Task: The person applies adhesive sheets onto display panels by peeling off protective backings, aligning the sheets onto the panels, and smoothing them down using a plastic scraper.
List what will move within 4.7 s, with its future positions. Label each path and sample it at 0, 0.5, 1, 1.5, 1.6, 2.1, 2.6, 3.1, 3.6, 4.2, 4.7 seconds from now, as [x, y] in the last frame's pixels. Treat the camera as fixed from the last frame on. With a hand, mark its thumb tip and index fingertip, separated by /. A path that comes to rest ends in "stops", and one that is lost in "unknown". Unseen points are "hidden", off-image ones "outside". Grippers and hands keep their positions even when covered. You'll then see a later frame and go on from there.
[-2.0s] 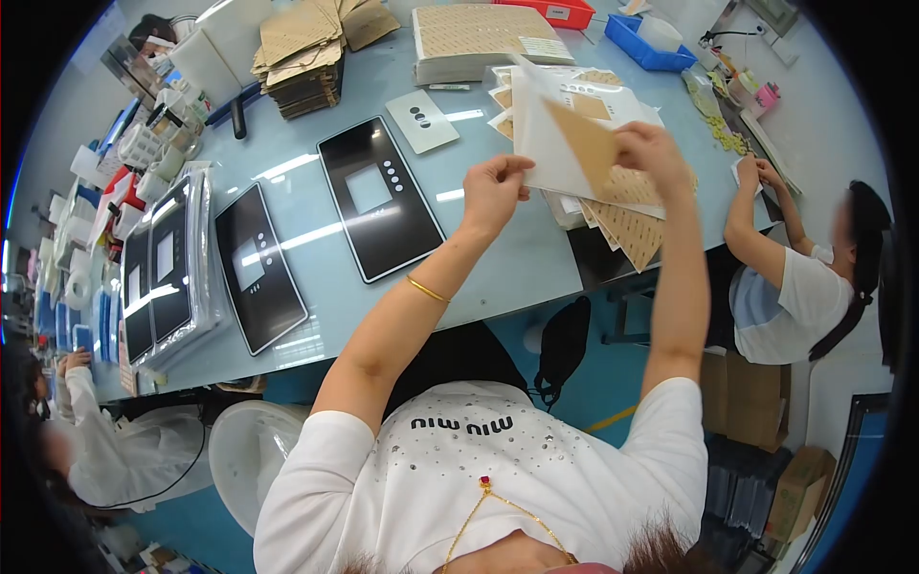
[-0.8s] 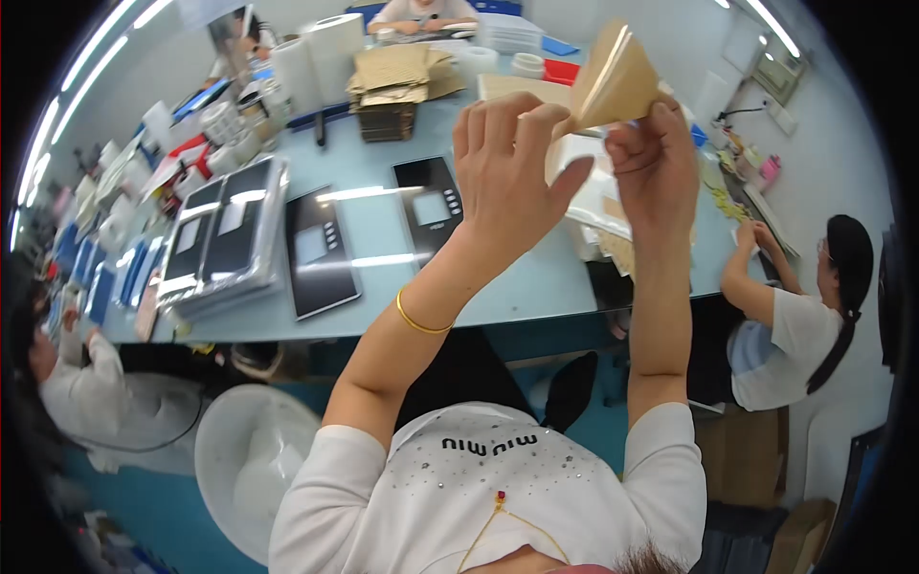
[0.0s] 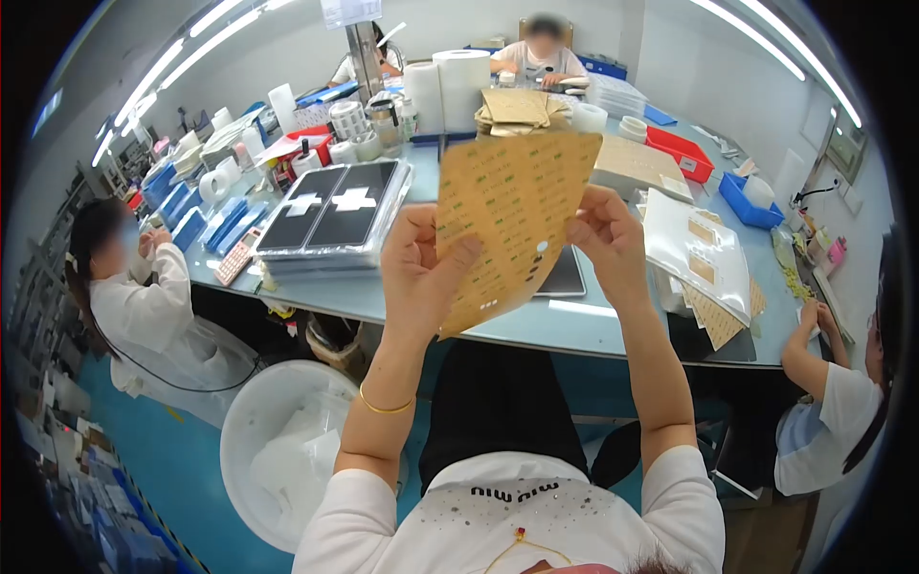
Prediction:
tan adhesive sheet: [510, 222] [579, 175] [661, 158] [585, 205] [565, 216] [532, 249] stops
left hand: [473, 238]/[454, 218] [537, 248]/[513, 200] [598, 266]/[587, 246] [547, 327]/[553, 294] [512, 312]/[512, 291] [490, 315]/[490, 307] [491, 317]/[491, 309] [492, 317]/[493, 309] [492, 318]/[494, 307] [502, 315]/[497, 297] [513, 298]/[501, 273]
right hand: [567, 223]/[568, 209] [630, 195]/[643, 167] [690, 184]/[721, 164] [609, 224]/[633, 186] [588, 235]/[607, 195] [557, 257]/[571, 218] [555, 259]/[570, 220] [555, 259]/[569, 221] [554, 259]/[568, 221] [554, 260]/[564, 221] [555, 260]/[560, 219]

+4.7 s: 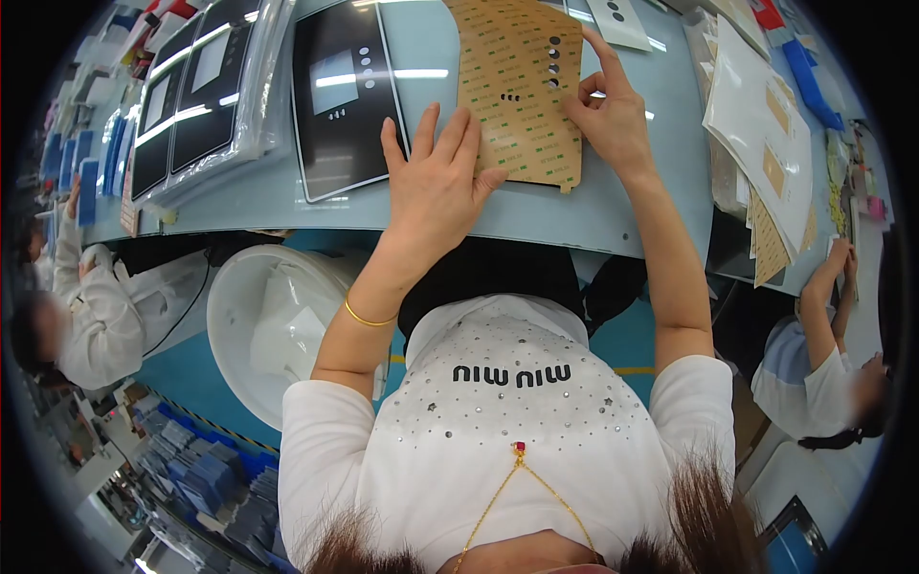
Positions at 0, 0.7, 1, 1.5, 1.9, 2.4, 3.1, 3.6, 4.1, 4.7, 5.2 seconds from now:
tan adhesive sheet: [520, 83] [528, 90] [549, 133] [552, 135] [559, 124] [548, 85] [524, 94] [524, 61] [515, 60] [522, 77] [522, 77]
white plastic scraper card: [619, 17] [619, 17] [619, 17] outside hidden [569, 189] [477, 180] [540, 177] [522, 123] [517, 0] [501, 130]
left hand: [497, 170]/[473, 124] [570, 256]/[585, 185] [696, 99]/[683, 81] outside unknown
right hand: [570, 98]/[585, 32] [575, 103]/[589, 36] [583, 97]/[599, 43] [576, 96]/[569, 54] [568, 91]/[569, 49] [575, 97]/[580, 42] [571, 98]/[579, 41] [577, 33]/[572, 17] [567, 33]/[567, 27] [585, 12]/outside [592, 11]/outside

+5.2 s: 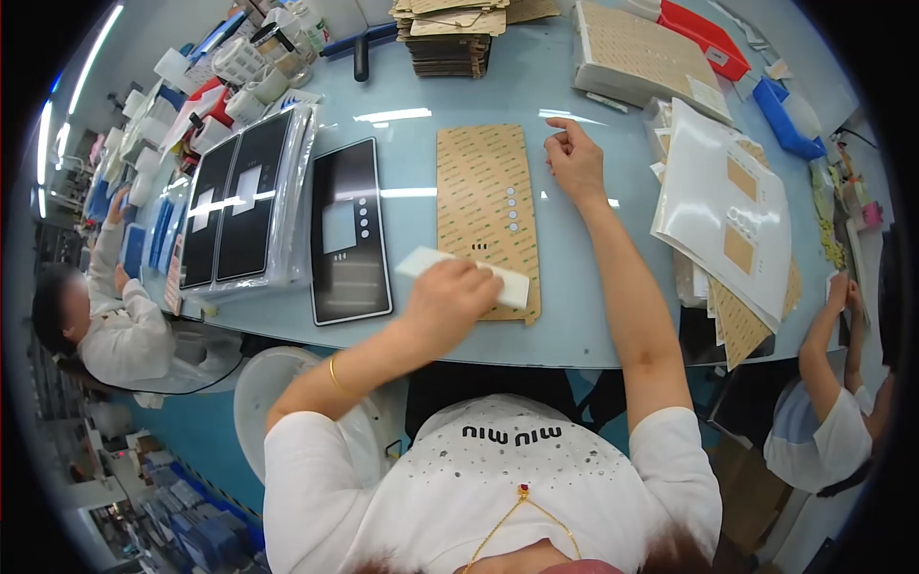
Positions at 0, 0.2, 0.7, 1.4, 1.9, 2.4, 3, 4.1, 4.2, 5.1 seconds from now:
tan adhesive sheet: [487, 212] [487, 212] [487, 212] [487, 212] [487, 212] [484, 218] [501, 216] [444, 108] [442, 113] outside
white plastic scraper card: [464, 277] [445, 145] [477, 290] [436, 355] [436, 355] [470, 360] [386, 381] [402, 238] [397, 241] [359, 296]
left hand: [484, 271]/[489, 266] [456, 170]/[464, 165] [494, 308]/[499, 306] [449, 372]/[463, 359] [448, 372]/[461, 360] [474, 352]/[455, 343] [367, 357]/[383, 359] [380, 165]/[397, 172] [370, 171]/[387, 172] [358, 222]/[377, 209]
right hand: [550, 139]/[548, 123] [550, 142]/[547, 125] [551, 140]/[546, 132] [684, 290]/[638, 240] [746, 314]/[723, 282] [459, 254]/[442, 214] [472, 129]/[487, 125] [524, 185]/[522, 163] [514, 174]/[510, 163] [420, 211]/[407, 196]

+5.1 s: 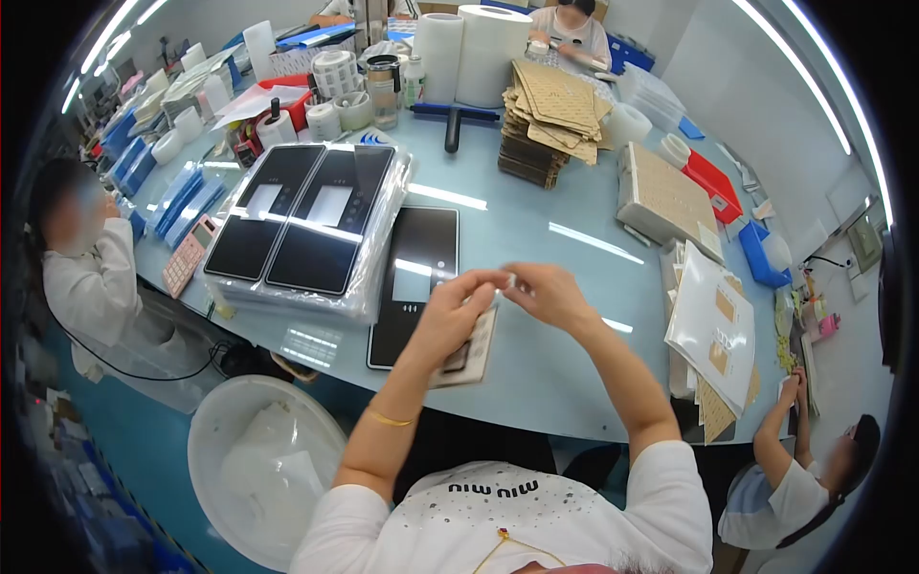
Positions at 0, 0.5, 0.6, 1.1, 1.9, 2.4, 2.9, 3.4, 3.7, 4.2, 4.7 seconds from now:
black display panel: [416, 284] [422, 323] [420, 342] [523, 304] stops
white plastic scraper card: [462, 349] [375, 458] [367, 464] [461, 415] [588, 424] [422, 440] [290, 431] [606, 364] [662, 378] [640, 387] [647, 398]
white glossy backing sheet: [714, 327] [714, 327] [714, 327] [714, 327] [629, 338] [216, 458] hidden hidden hidden hidden hidden
white glossy backing sheet: hidden hidden hidden hidden [714, 324] [714, 324] [713, 329] [704, 317] [755, 314] [703, 326] [706, 327]
tan adhesive sheet: hidden hidden hidden hidden hidden hidden hidden hidden [765, 361] [716, 361] [721, 362]
left hand: [487, 284]/[500, 278] [409, 420]/[408, 388] [395, 431]/[403, 408] [511, 388]/[509, 369] [615, 389]/[632, 366] [216, 479]/[220, 467] [263, 385]/[271, 355] [647, 324]/[647, 275] [708, 332]/[702, 342] [681, 355]/[675, 365] [681, 357]/[679, 360]
right hand: [511, 290]/[502, 274] [559, 322]/[554, 317] [555, 326]/[549, 320] [673, 340]/[677, 330] [649, 407]/[647, 405] [686, 368]/[688, 353] [683, 350]/[690, 333] [767, 379]/[766, 368] [849, 333]/[859, 318] [679, 379]/[692, 351] [689, 366]/[693, 356]

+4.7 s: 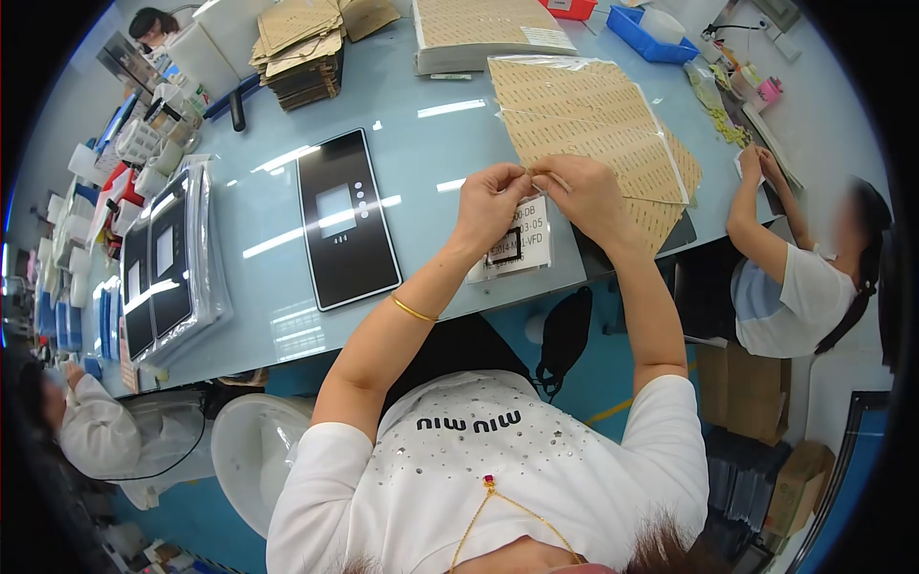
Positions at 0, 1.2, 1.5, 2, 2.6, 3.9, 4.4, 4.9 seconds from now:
white plastic scraper card: [511, 240] [481, 207] [449, 204] [252, 325] [274, 332] [335, 344] [338, 341] [343, 344]
tan adhesive sheet: [592, 155] [778, 132] [689, 35] [274, 203] [282, 145] [339, 221] [341, 226] [328, 238]
left hand: [528, 174]/[532, 178] [499, 159]/[507, 166] [505, 134]/[518, 146] [250, 223]/[232, 201] [273, 263]/[223, 213] [325, 345]/[313, 344] [330, 341]/[317, 341] [335, 344]/[321, 345]
right hand: [541, 179]/[541, 165] [813, 127]/[811, 129] [730, 70]/[719, 69] [438, 263]/[425, 245] [364, 126]/[369, 122] [372, 227]/[371, 160] stops

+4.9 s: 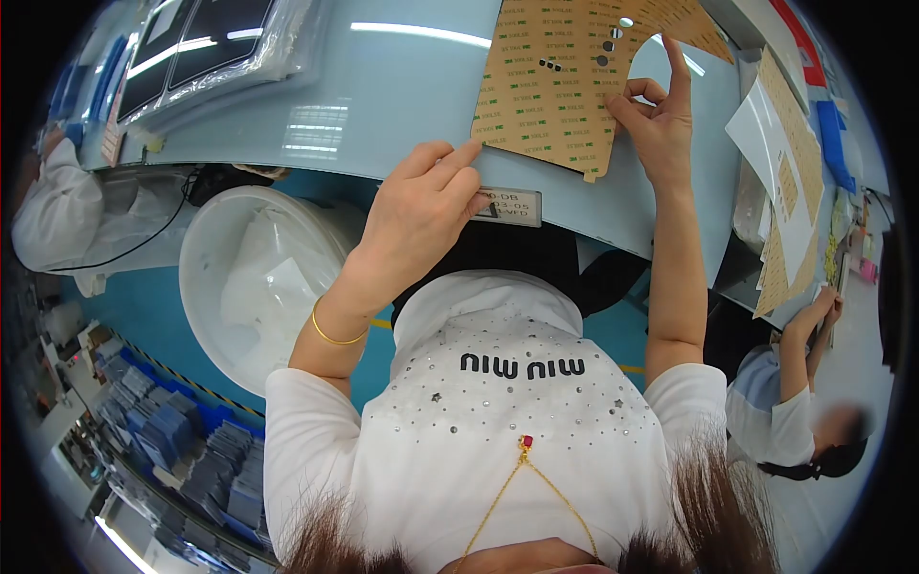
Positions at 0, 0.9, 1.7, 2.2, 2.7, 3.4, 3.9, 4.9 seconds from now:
white plastic scraper card: [495, 205] [464, 175] [582, 123] [541, 162] [435, 142] [549, 47] [507, 35] outside
tan adhesive sheet: [560, 65] [556, 67] [570, 52] [574, 68] [569, 64] [566, 41] [561, 41] [561, 49]
left hand: [478, 197]/[464, 190] [430, 170]/[421, 169] [572, 144]/[598, 145] [540, 186]/[552, 180] [426, 158]/[457, 155] [550, 66]/[559, 67] [487, 43]/[512, 44] [566, 4]/[583, 2]
right hand: [613, 98]/[658, 42] [604, 95]/[631, 34] [623, 95]/[636, 23] [631, 68]/[634, 31] [633, 66]/[636, 32] [643, 43]/[635, 26] [635, 35]/[632, 26] [640, 28]/[633, 14]

